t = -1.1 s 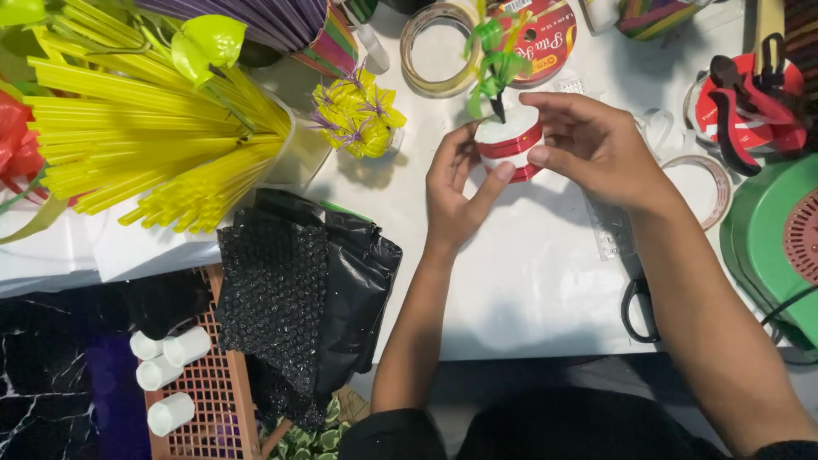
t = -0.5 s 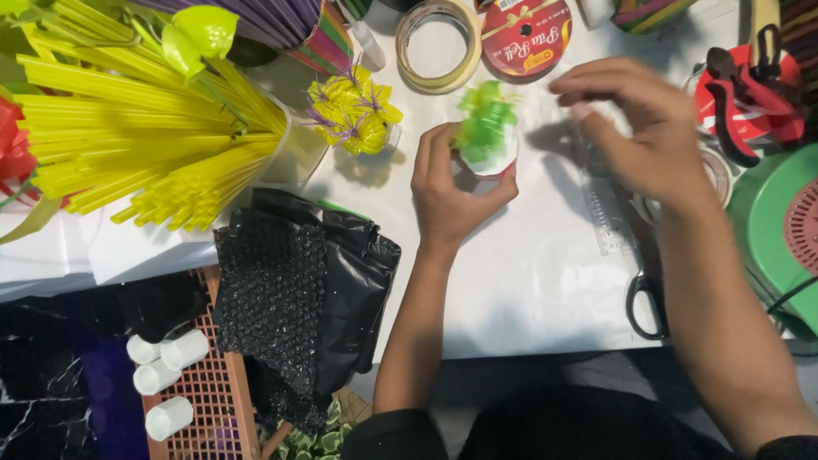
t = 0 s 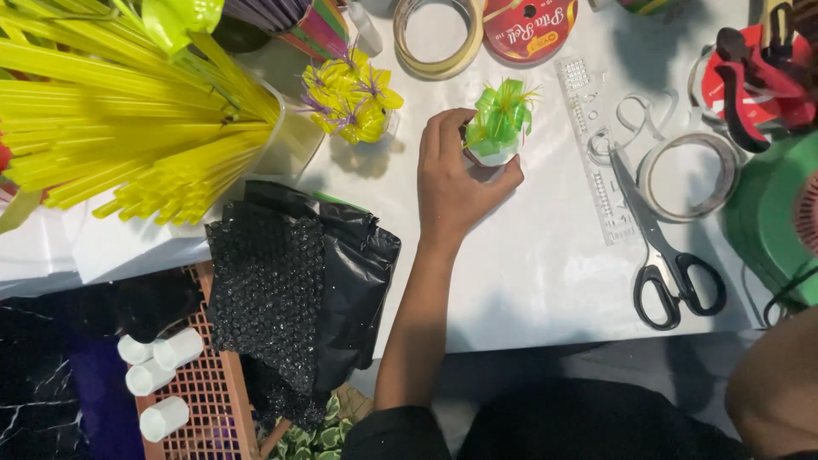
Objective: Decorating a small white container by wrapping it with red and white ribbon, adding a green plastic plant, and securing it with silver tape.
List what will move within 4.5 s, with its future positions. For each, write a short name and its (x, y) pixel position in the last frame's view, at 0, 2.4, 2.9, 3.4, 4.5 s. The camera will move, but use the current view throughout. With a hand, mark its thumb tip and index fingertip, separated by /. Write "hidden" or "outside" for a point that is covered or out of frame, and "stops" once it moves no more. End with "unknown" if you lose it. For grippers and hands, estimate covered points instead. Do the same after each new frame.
red spool of silver ribbon: (750, 77) hidden hidden (739, 100) (622, 149)
left hand: (507, 158)/(475, 119) (512, 161)/(473, 119) (510, 161)/(472, 119) (548, 221)/(496, 203) (589, 164)/(602, 118)

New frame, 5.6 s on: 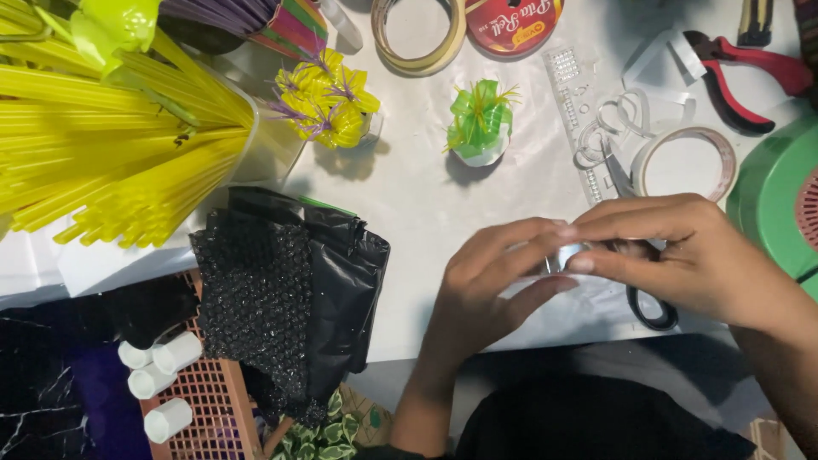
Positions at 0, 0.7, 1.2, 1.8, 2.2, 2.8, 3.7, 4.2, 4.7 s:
small ribbon-wrapped white pot with green plastic plant: (481, 132) (481, 132) (481, 132) (481, 132) (481, 132) (481, 132) (481, 132) (481, 132) (495, 178)
red spool of silver ribbon: (569, 257) (542, 259) (522, 249) (521, 255) (514, 248) (502, 254) (425, 215) (422, 206) (434, 201)
left hand: (575, 280)/(563, 232) (516, 258)/(529, 238) (485, 257)/(477, 235) (499, 246)/(501, 227) (478, 245)/(477, 219) (518, 253)/(509, 227) (465, 212)/(472, 205) (468, 212)/(478, 211) (483, 222)/(478, 219)
right hand: (581, 264)/(558, 246) (586, 249)/(567, 233) (545, 269)/(563, 230) (562, 255)/(570, 234) (566, 259)/(568, 240) (535, 252)/(511, 235) (514, 200)/(515, 185) (488, 170)/(491, 109) (517, 208)/(502, 163)

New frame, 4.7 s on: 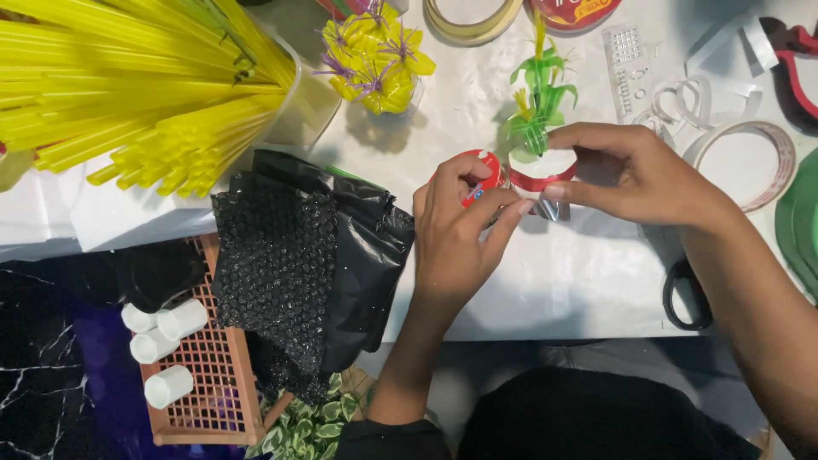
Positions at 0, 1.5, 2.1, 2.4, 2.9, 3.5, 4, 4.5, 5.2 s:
left hand: (527, 204)/(520, 202) (523, 187)/(515, 179) (524, 189)/(516, 182) (526, 188)/(516, 183) (527, 186)/(518, 183) (528, 189)/(517, 186) (528, 193)/(519, 193) stops
right hand: (558, 194)/(545, 146) (573, 187)/(547, 140) (573, 191)/(544, 144) (572, 190)/(543, 144) (572, 187)/(545, 142) (570, 190)/(537, 148) (568, 195)/(531, 158) (569, 195)/(533, 162) (567, 201)/(531, 162)

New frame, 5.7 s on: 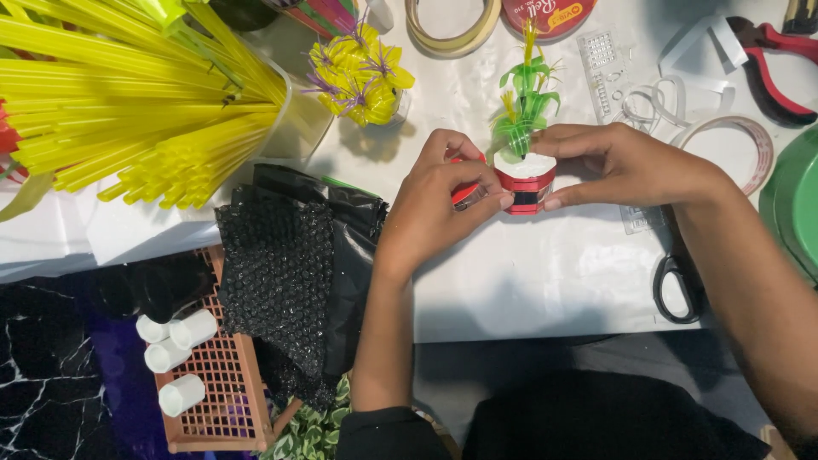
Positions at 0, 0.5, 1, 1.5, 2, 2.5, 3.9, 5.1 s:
small ribbon-wrapped white pot with green plastic plant: (524, 171) (524, 172) (524, 173) (524, 173) (524, 173) (523, 173) (554, 181) (542, 188)
left hand: (508, 198)/(499, 196) (510, 197)/(500, 196) (509, 197)/(500, 197) (509, 198)/(499, 198) (508, 199)/(499, 198) (508, 199)/(499, 199) (515, 225)/(500, 199) (570, 233)/(501, 188)
right hand: (553, 207)/(512, 155) (551, 196)/(514, 162) (554, 193)/(516, 162) (556, 193)/(519, 158) (557, 193)/(522, 155) (556, 192)/(519, 157) (594, 201)/(548, 160) (583, 219)/(530, 179)

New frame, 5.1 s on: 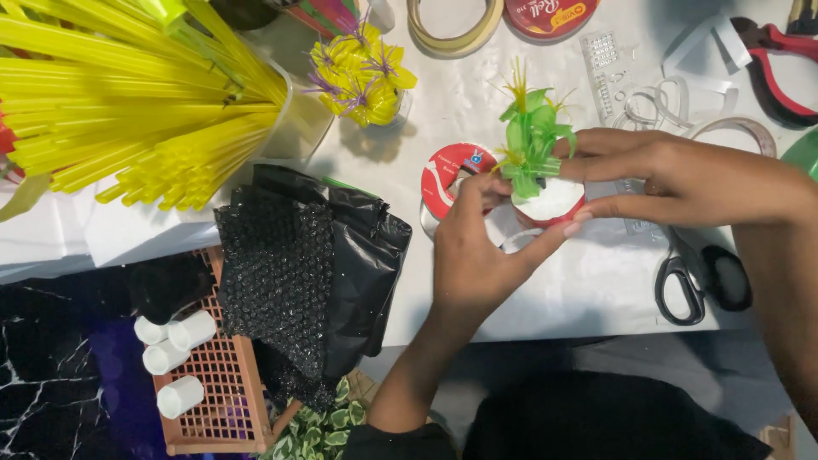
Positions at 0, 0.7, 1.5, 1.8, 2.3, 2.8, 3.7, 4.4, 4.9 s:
small ribbon-wrapped white pot with green plastic plant: (546, 189) (531, 209) (521, 204) (554, 201) (541, 173) (535, 180) (538, 178) (532, 174) (531, 173)
left hand: (574, 234)/(504, 189) (525, 262)/(459, 178) (534, 244)/(501, 171) (565, 251)/(550, 152) (544, 203)/(525, 127) (542, 209)/(528, 147) (536, 205)/(527, 143) stops
right hand: (587, 220)/(533, 180) (536, 252)/(562, 169) (554, 250)/(567, 242) (581, 241)/(585, 222) (555, 214)/(565, 188) (553, 221)/(569, 180) (555, 212)/(571, 180) (552, 211)/(563, 190) (547, 205)/(560, 179)

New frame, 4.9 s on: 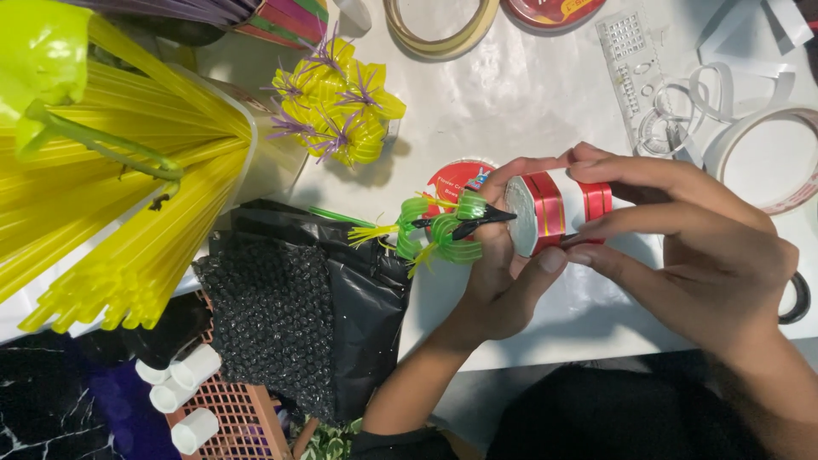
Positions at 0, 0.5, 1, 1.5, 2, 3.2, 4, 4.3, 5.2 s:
small ribbon-wrapped white pot with green plastic plant: (547, 211) (543, 211) (557, 213) (567, 207) (539, 196) (482, 286) (530, 315) (517, 307) (564, 319)
left hand: (554, 251)/(536, 162) (550, 250)/(533, 162) (565, 265)/(531, 161) (587, 409)/(521, 311) (564, 246)/(536, 180) (472, 305)/(461, 233) (495, 337)/(502, 232) (481, 340)/(490, 233) (523, 350)/(502, 215)
right hand: (570, 251)/(584, 222) (568, 255)/(595, 157) (569, 255)/(589, 160) (589, 246)/(596, 151) (552, 231)/(539, 141) (538, 298)/(528, 249) (574, 328)/(523, 250) (568, 297)/(571, 264) (593, 306)/(553, 246)

